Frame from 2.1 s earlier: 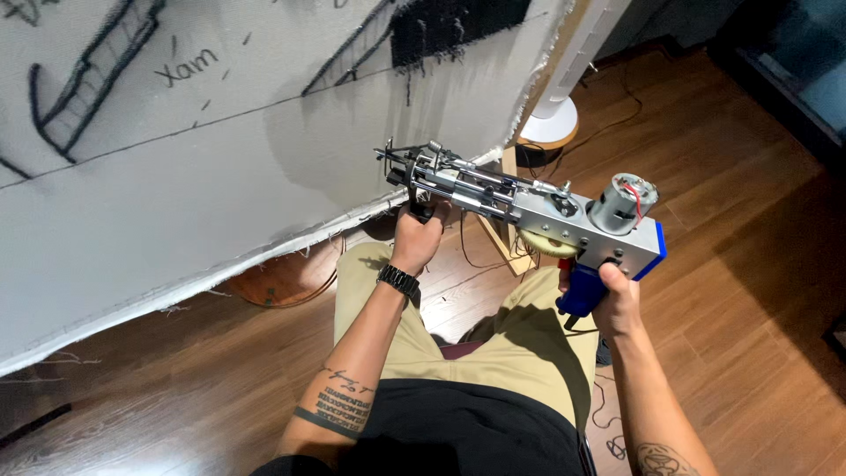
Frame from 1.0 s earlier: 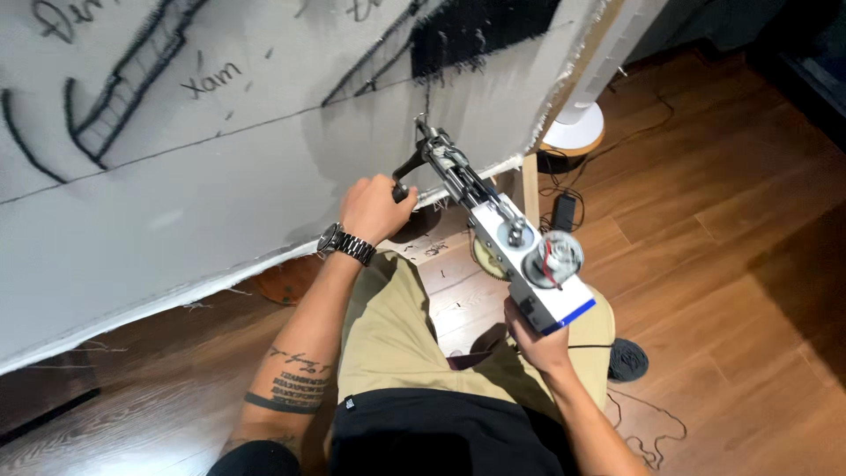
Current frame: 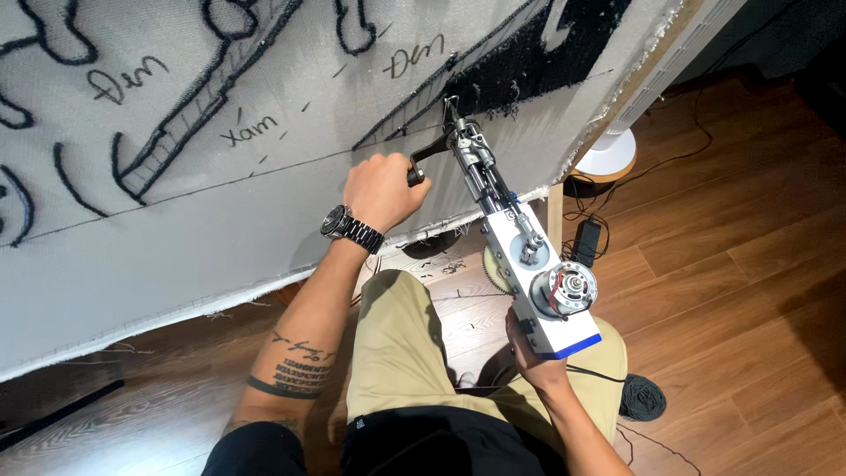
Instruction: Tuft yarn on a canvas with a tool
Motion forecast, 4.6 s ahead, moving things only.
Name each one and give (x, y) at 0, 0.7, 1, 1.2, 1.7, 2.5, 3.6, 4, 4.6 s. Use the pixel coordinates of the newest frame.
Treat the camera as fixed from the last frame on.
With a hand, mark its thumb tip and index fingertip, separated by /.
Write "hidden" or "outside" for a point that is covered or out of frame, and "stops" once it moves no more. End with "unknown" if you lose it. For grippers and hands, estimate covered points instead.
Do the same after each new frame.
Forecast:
silver and blue tufting gun: (518, 241) (515, 245) (512, 240) (511, 237) (501, 207) (495, 208) (514, 193) (517, 203) (545, 244)
left hand: (420, 178)/(400, 195) (418, 177)/(399, 196) (418, 179)/(400, 196) (416, 173)/(398, 192) (411, 155)/(393, 170) (395, 151)/(391, 162) (399, 140)/(395, 150) (404, 154)/(395, 162) (454, 200)/(431, 211)
right hand: (507, 320)/(510, 317) (511, 324)/(516, 313) (509, 326)/(514, 312) (508, 323)/(517, 306) (497, 302)/(512, 279) (493, 292)/(503, 282) (503, 270)/(498, 293) (508, 282)/(504, 299) (534, 319)/(538, 324)

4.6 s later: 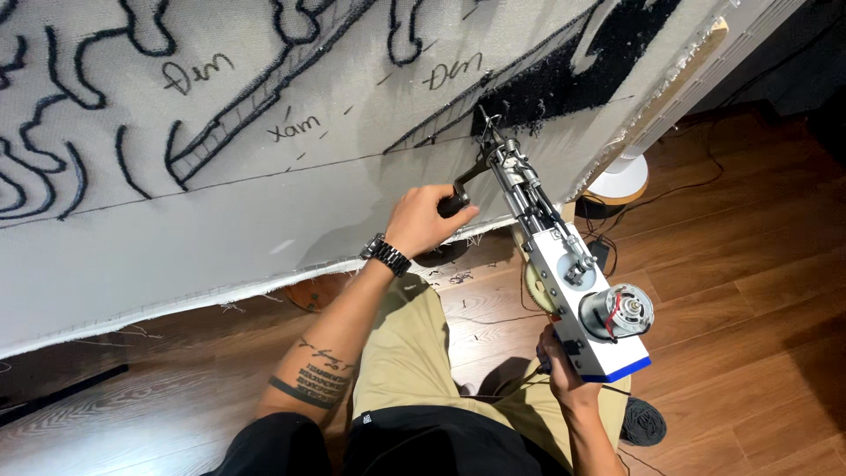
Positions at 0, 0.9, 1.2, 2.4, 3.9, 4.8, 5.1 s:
silver and blue tufting gun: (560, 257) (576, 262) (580, 264) (582, 268) (578, 273) (580, 272) (552, 263)
left hand: (476, 209)/(453, 218) (471, 156)/(467, 133) (476, 118)/(481, 100) (541, 251)/(534, 245) (462, 147)/(472, 143) (457, 149)/(474, 145) (473, 216)/(471, 238)
right hand: (546, 329)/(549, 334) (561, 340)/(564, 348) (566, 338)/(566, 340) (577, 343)/(576, 350) (572, 351)/(565, 331) (574, 353)/(570, 343) (543, 343)/(544, 334)

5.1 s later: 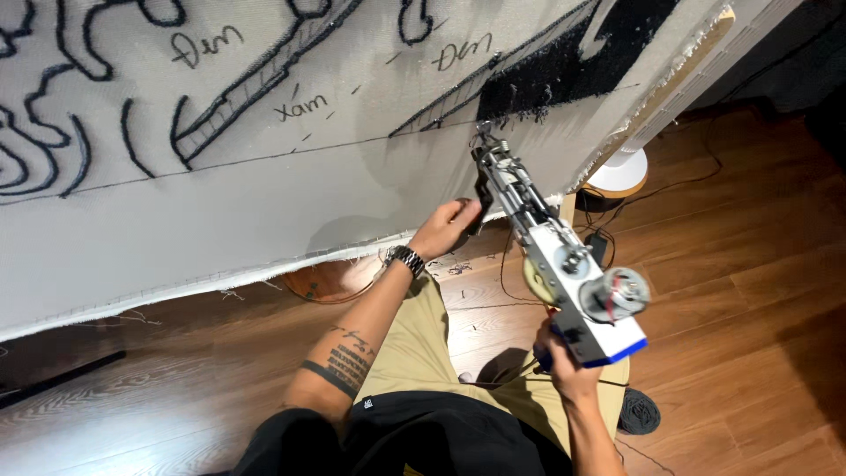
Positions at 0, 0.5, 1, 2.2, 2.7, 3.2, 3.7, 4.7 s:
silver and blue tufting gun: (555, 251) (526, 247) (524, 245) (506, 218) (505, 220) (503, 212) (507, 207) (528, 219)
left hand: (477, 203)/(474, 226) (457, 204)/(444, 223) (455, 200)/(443, 222) (447, 165)/(422, 171) (442, 166)/(418, 168) (441, 159)/(417, 160) (443, 150)/(417, 151) (457, 164)/(431, 162)
right hand: (545, 330)/(545, 322) (508, 323)/(523, 310) (513, 322)/(532, 304) (495, 295)/(504, 284) (490, 289)/(493, 279) (495, 289)/(499, 286) (499, 283)/(502, 280) (505, 292)/(507, 288)

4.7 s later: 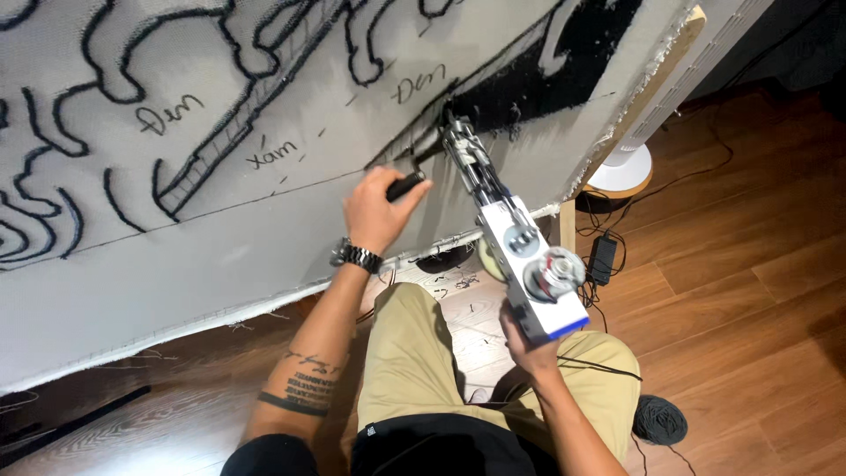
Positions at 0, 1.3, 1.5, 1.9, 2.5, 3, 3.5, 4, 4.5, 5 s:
silver and blue tufting gun: (510, 233) (556, 266) (559, 266) (569, 266) (580, 259) (577, 258) (572, 259) (568, 257) (561, 256) (561, 255)
left hand: (431, 187)/(407, 186) (455, 157)/(458, 153) (450, 199)/(454, 198) (539, 256)/(537, 233) (544, 270)/(545, 276) (545, 273)/(541, 287) (544, 284)/(543, 291) (542, 288)/(538, 300) (547, 293)/(540, 313) (549, 298)/(548, 309)
right hand: (497, 307)/(499, 303) (548, 348)/(543, 340) (547, 345)/(550, 363) (552, 341)/(555, 361) (567, 343)/(562, 339) (564, 342)/(567, 355) (561, 343)/(564, 358) (556, 342)/(560, 359) (554, 344)/(560, 342) (553, 343)/(550, 334)

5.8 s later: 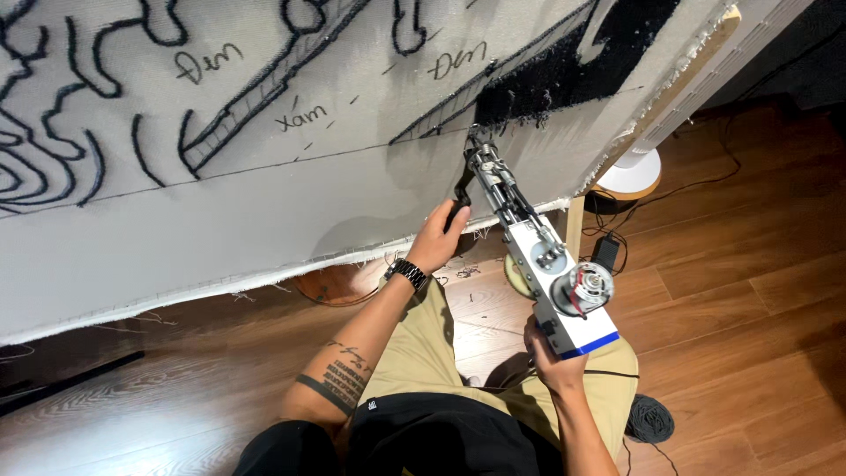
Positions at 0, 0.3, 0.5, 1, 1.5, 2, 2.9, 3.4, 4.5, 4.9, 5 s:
silver and blue tufting gun: (537, 249) (535, 246) (532, 246) (531, 245) (524, 239) (511, 222) (507, 215) (509, 210) (535, 242) (551, 252) (552, 252)
left hand: (466, 208)/(453, 225) (461, 206)/(459, 215) (462, 205)/(458, 214) (462, 206)/(457, 215) (455, 197)/(450, 201) (438, 169)/(419, 164) (434, 160)/(415, 154) (435, 152)/(414, 145) (455, 187)/(440, 182) (470, 128)/(470, 108) (478, 117)/(480, 95)
right hand: (530, 330)/(537, 311) (528, 320)/(532, 321) (526, 320)/(528, 321) (521, 324)/(532, 316) (512, 320)/(521, 306) (503, 297)/(512, 289) (500, 286)/(503, 288) (500, 288)/(504, 290) (538, 335)/(540, 306) (569, 329)/(555, 312) (570, 328)/(556, 312)

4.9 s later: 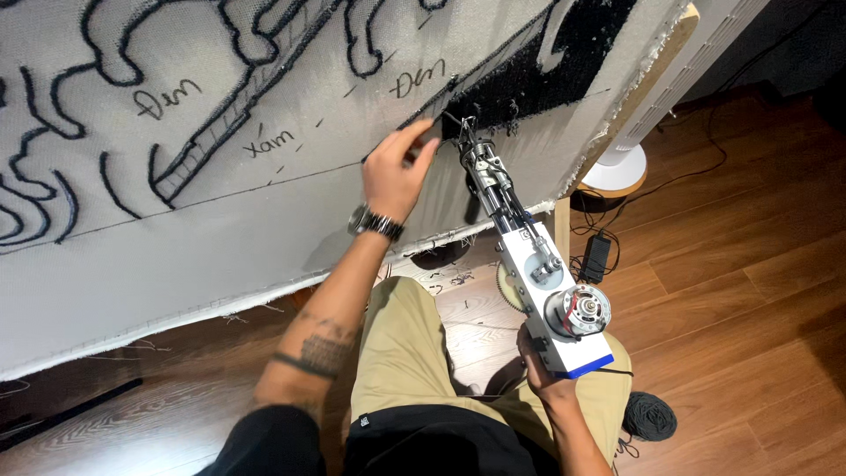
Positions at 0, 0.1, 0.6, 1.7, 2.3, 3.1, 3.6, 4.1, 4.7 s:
silver and blue tufting gun: (533, 257) (533, 256) (543, 264) (549, 268) (553, 265) (563, 276) (605, 324) (625, 337) (580, 344)
left hand: (434, 143)/(433, 123) (442, 131)/(442, 110) (449, 145)/(440, 112) (542, 287)/(546, 276) (526, 299)/(540, 296) (513, 270)/(523, 266) (542, 331)/(543, 311) (524, 324)/(504, 307) (497, 331)/(492, 325)
right hand: (555, 332)/(540, 315) (556, 331)/(541, 316) (568, 336)/(559, 320) (537, 353)/(538, 361) (538, 351)/(541, 362) (574, 365)/(569, 366) (624, 406)/(621, 399) (673, 412)/(633, 411) (588, 393)/(603, 375)

